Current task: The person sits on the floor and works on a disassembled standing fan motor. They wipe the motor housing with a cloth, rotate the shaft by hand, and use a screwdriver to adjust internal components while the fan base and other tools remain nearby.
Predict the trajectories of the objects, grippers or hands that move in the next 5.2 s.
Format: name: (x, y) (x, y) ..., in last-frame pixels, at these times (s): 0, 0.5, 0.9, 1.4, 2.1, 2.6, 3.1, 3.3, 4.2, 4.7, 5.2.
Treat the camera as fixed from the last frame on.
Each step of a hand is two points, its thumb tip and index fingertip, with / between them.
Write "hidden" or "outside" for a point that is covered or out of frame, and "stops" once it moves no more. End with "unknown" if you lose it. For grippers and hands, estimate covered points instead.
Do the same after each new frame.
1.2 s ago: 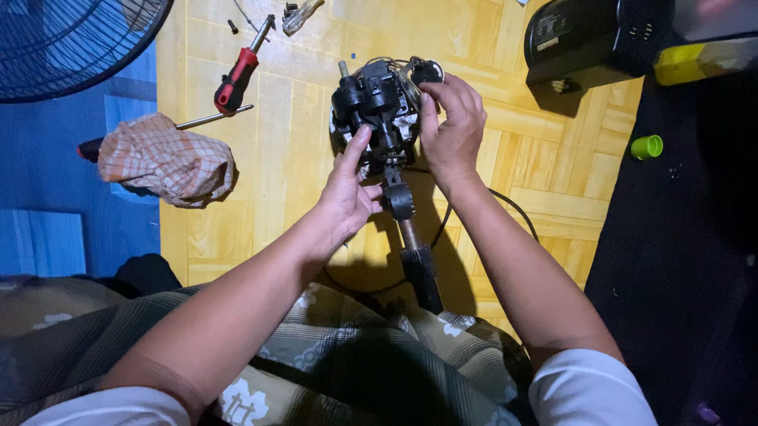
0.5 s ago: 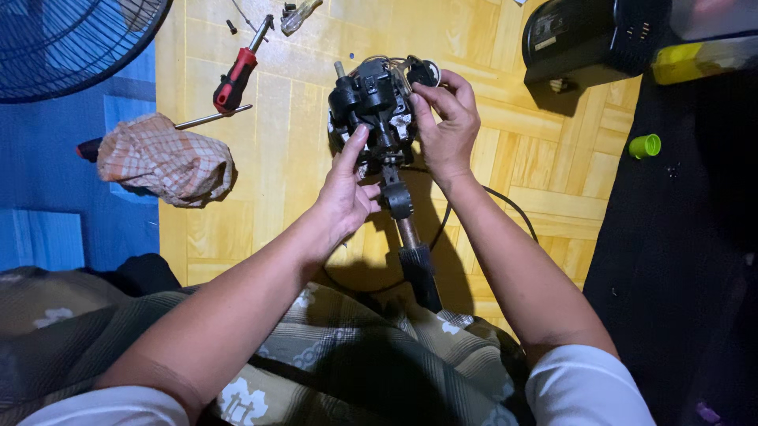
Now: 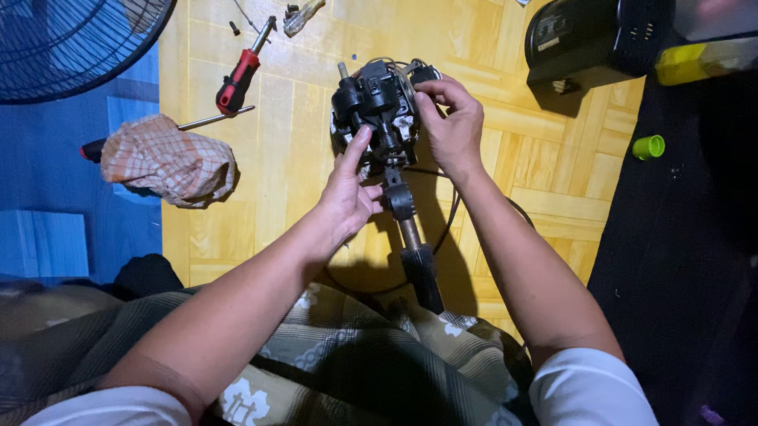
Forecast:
right hand: (419, 97)/(419, 92) (422, 98)/(422, 91) (413, 102)/(415, 90) (414, 104)/(415, 89) (418, 99)/(422, 94) (419, 101)/(421, 101) (416, 108)/(419, 101) (418, 104)/(422, 93) (427, 100)/(427, 91) (428, 105)/(424, 84) (422, 113)/(418, 88)

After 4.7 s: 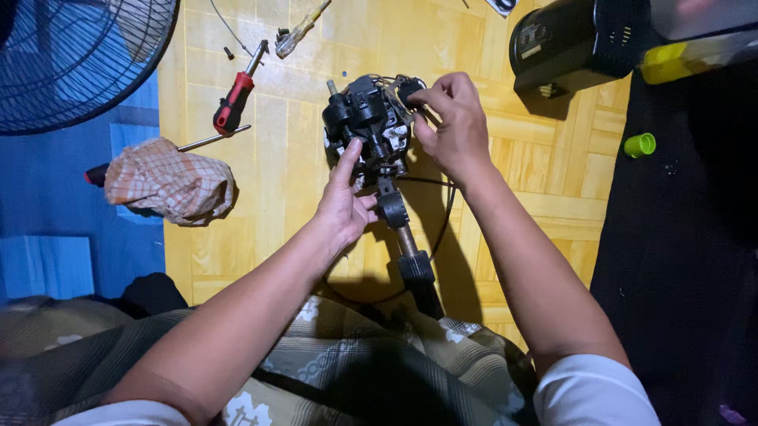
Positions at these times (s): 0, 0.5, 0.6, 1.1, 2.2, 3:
right hand: (419, 117)/(414, 97) (413, 125)/(409, 101) (413, 125)/(409, 104) (415, 125)/(409, 99) (415, 124)/(413, 106) (418, 128)/(409, 121)

